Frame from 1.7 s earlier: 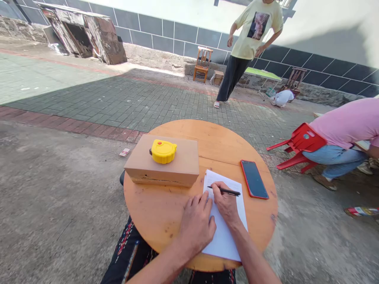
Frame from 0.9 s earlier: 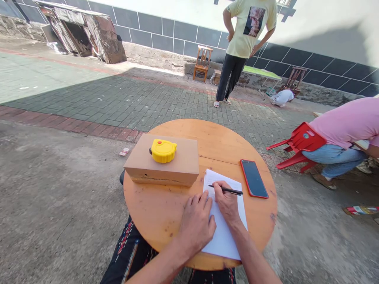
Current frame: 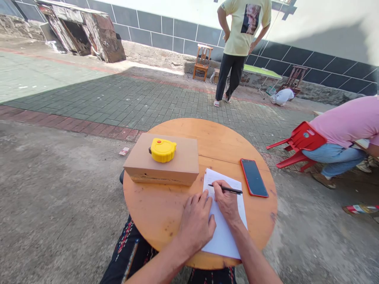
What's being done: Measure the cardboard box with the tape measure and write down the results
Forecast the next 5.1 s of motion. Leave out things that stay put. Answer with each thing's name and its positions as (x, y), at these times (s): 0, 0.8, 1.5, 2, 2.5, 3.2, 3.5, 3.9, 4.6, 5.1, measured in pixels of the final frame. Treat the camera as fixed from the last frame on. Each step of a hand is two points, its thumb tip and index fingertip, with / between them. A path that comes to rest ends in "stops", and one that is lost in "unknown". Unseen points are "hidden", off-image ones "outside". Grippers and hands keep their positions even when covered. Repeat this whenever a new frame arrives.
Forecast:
left hand: (211, 215)/(213, 200) (213, 211)/(211, 205) (209, 199)/(211, 202) stops

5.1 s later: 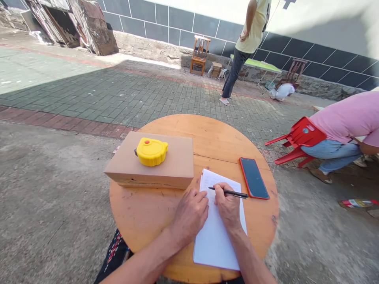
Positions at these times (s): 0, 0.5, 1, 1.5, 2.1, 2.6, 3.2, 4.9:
black pen: (229, 192) (228, 191) (228, 191) (234, 191) (228, 203) (227, 198) stops
yellow tape measure: (152, 151) (152, 151) (152, 151) (152, 151) (152, 151) (152, 151) (152, 151) (174, 155)
left hand: (205, 204)/(208, 206) (205, 204)/(207, 207) (206, 203)/(208, 207) (205, 203)/(208, 208) (205, 210)/(207, 212) (208, 223)/(212, 214) (208, 224)/(210, 218) unknown
right hand: (216, 184)/(214, 190) (215, 184)/(213, 190) (216, 184)/(214, 191) (222, 181)/(219, 182) (240, 204)/(224, 191) (232, 223)/(229, 208) (254, 227)/(246, 215) (161, 152)/(167, 153)

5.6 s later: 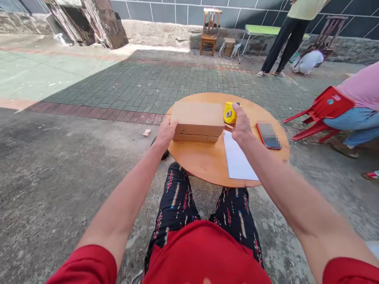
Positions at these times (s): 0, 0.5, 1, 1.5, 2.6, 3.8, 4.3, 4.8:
yellow tape measure: (230, 113) (245, 144) (258, 174) (237, 200) hidden (266, 131) (220, 183) (212, 180)
brown cardboard box: (197, 121) (204, 137) stops
left hand: (177, 119)/(180, 120) (180, 152)/(176, 143) (180, 180)/(179, 171) (223, 194)/(219, 204) (176, 114)/(171, 121) (180, 95)/(175, 104) (213, 111)/(207, 117) (208, 113)/(203, 118)
right hand: (235, 103)/(230, 108) (252, 139)/(246, 136) (274, 169)/(250, 161) (241, 207)/(228, 197) unknown

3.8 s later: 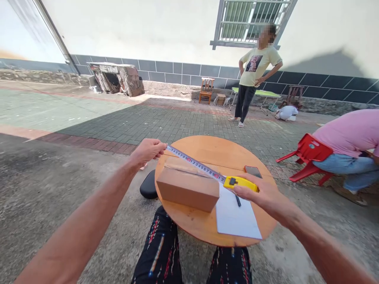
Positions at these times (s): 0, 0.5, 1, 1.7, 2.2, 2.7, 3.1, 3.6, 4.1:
yellow tape measure: (240, 185) (196, 244) (190, 238) (188, 239) (193, 223) (196, 211) (199, 202) (196, 193) (199, 194)
brown cardboard box: (188, 185) (188, 185) (188, 185) (188, 185) (191, 181) (192, 168) stops
left hand: (169, 147)/(165, 154) (197, 160)/(193, 164) (194, 161)/(189, 165) (195, 153)/(195, 157) (193, 182)/(200, 175) (193, 156)/(194, 151) (173, 163)/(173, 156) (173, 170)/(172, 161) (174, 169)/(173, 161)
right hand: (233, 196)/(229, 190) (199, 230)/(186, 217) (195, 219)/(179, 214) (192, 230)/(182, 213) unknown

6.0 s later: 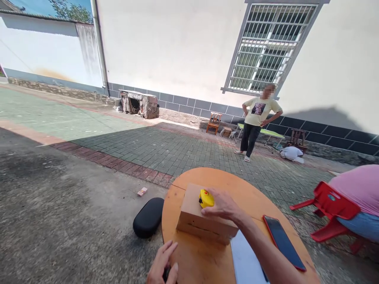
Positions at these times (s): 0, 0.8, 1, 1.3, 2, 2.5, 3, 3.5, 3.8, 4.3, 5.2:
black pen: (259, 255) (259, 255) (259, 255) (263, 257) outside (278, 261) (264, 251) stops
left hand: (173, 255)/(175, 240) (179, 223)/(171, 210) (185, 269)/(181, 248) outside outside (247, 276)/(253, 275) (245, 276)/(250, 267) (245, 273)/(250, 267) (245, 273)/(250, 267) (245, 273)/(250, 267) (245, 272)/(249, 263)
right hand: (204, 213)/(204, 192) (259, 228)/(253, 230) (266, 253)/(266, 259) (267, 267)/(265, 271) outside (265, 246)/(260, 247) (250, 239)/(247, 243) stops

